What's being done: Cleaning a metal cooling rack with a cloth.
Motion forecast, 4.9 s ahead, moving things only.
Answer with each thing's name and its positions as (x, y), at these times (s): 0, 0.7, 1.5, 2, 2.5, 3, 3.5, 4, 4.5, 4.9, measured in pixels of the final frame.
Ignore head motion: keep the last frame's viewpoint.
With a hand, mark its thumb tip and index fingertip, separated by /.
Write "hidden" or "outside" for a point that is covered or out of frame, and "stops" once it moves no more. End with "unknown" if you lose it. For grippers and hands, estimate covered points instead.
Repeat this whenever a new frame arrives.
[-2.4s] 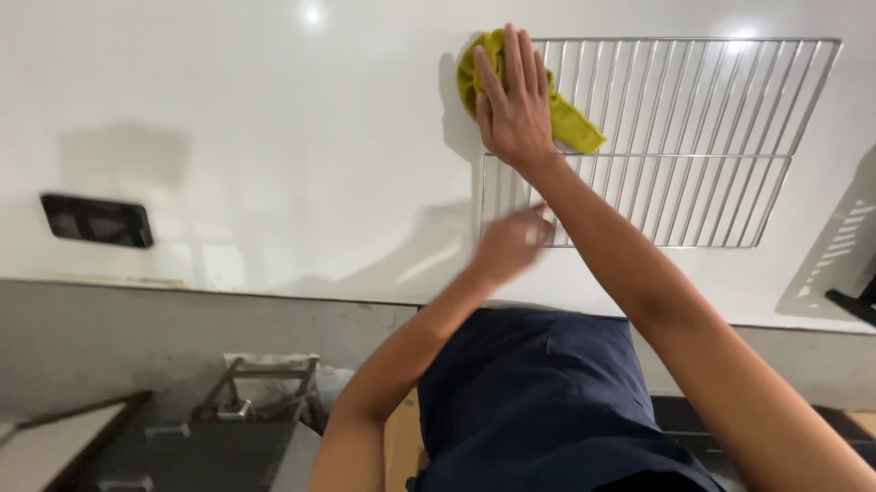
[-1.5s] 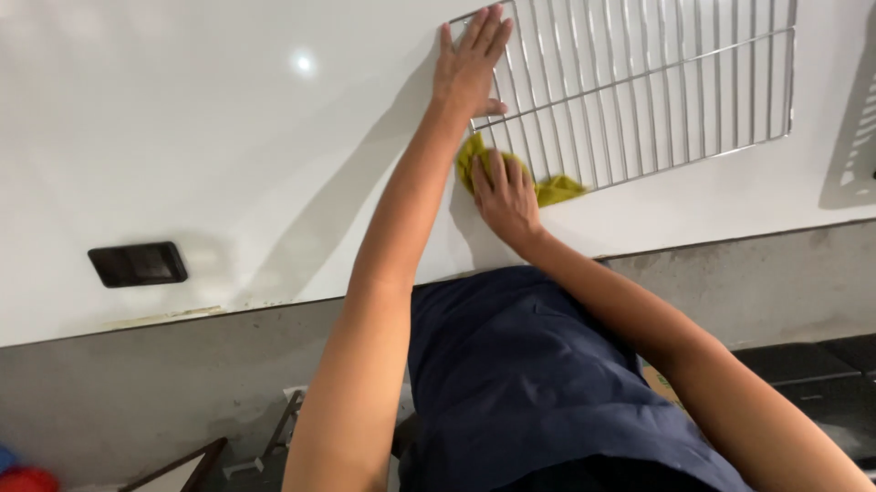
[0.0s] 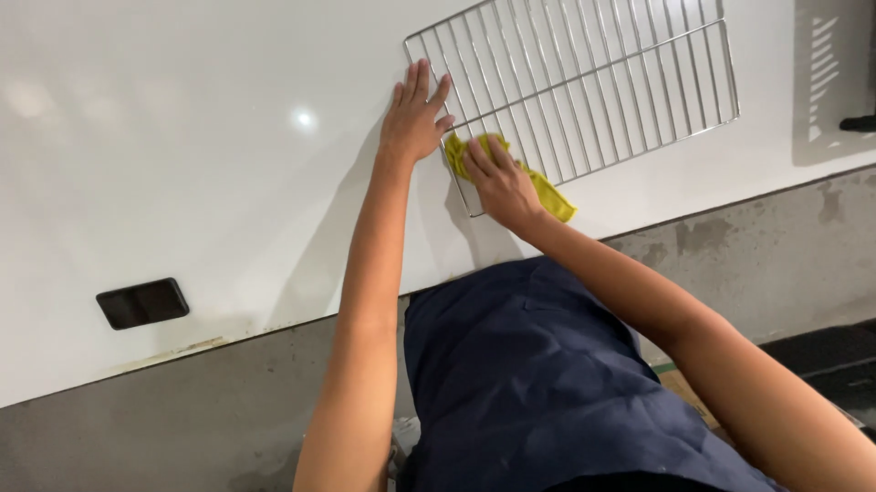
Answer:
yellow-green cloth: (500, 169) (533, 123) (573, 107) (604, 186) (612, 151) (650, 91) (688, 162) (695, 132) (723, 75) (728, 176)
left hand: (452, 115)/(447, 73) (465, 156)/(443, 68) (517, 134)/(501, 98) (515, 135)/(498, 100) (528, 130)/(498, 102) stops
right hand: (485, 174)/(468, 146) (508, 148)/(507, 109) (558, 135)/(554, 99) (608, 191)/(591, 168) (605, 175)/(600, 139) (627, 112)/(629, 86) (688, 154)/(682, 137) (696, 140)/(692, 119) (717, 89)/(720, 56) (740, 167)/(730, 151)

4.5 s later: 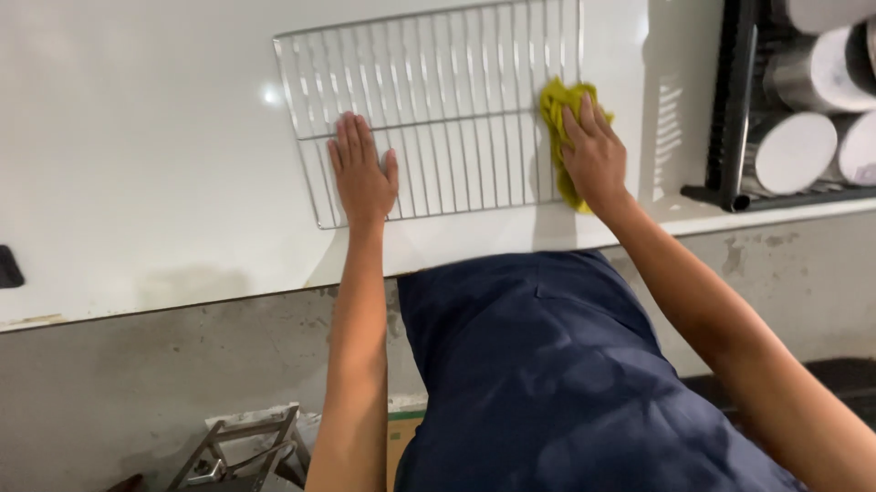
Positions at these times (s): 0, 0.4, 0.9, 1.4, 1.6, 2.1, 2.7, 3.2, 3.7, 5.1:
metal wire cooling rack: (435, 116) (435, 116) (441, 120) (436, 125) (435, 125) (398, 168) (355, 215) (261, 374) (394, 243) (417, 200)
yellow-green cloth: (569, 126) (575, 222) (558, 147) (449, 135) (320, 167) (509, 148) (661, 106) (382, 374) (343, 258) (242, 108)
left hand: (389, 147)/(355, 113) (384, 148)/(354, 117) (311, 163)/(297, 161) (310, 190)/(311, 170) (319, 205)/(314, 180) (268, 219)/(277, 185) (141, 256)/(179, 220) (200, 329)/(85, 229) (242, 231)/(222, 161) (276, 206)/(281, 180)
right hand: (565, 138)/(566, 107) (583, 215)/(580, 199) (549, 155)/(562, 121) (432, 143)/(433, 114) (298, 201)/(272, 172) (516, 139)/(523, 109) (731, 92)/(688, 60) (448, 406)/(396, 282) (374, 288)/(343, 257) (223, 143)/(188, 99)

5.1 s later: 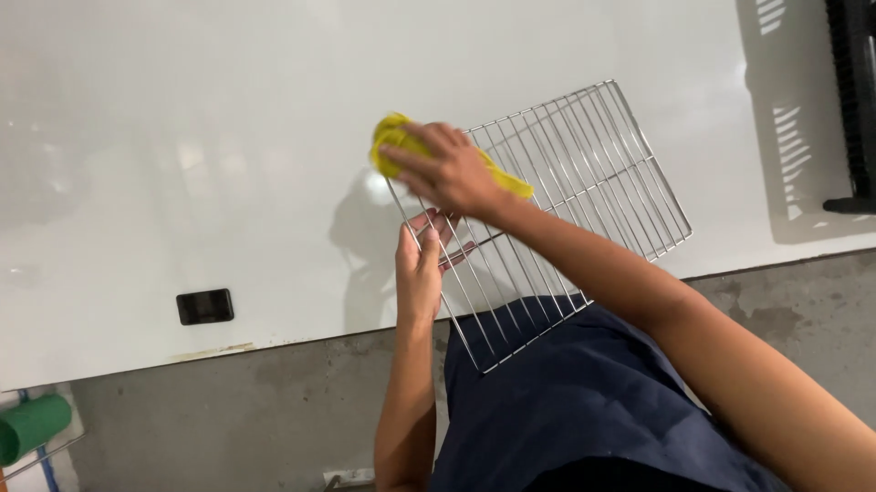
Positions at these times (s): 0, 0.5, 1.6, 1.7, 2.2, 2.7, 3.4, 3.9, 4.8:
metal wire cooling rack: (545, 212) (541, 212) (569, 195) (570, 195) (563, 189) (428, 214) (550, 79) outside outside
yellow-green cloth: (418, 153) (652, 133) (642, 184) (702, 189) (555, 296) (700, 183) (656, 163) stops
left hand: (430, 228)/(432, 210) (441, 229)/(444, 203) (465, 217)/(503, 199) (460, 218)/(498, 200) (461, 209)/(492, 194) (297, 292)/(344, 252) (458, 233)/(441, 161) outside outside
right hand: (402, 180)/(385, 151) (654, 120)/(663, 107) (642, 196)/(660, 172) (701, 195)/(722, 173) (560, 311)/(550, 279) (714, 160)/(728, 151) (633, 164)/(629, 125) (840, 8)/(788, 5) (770, 78)/(737, 91)

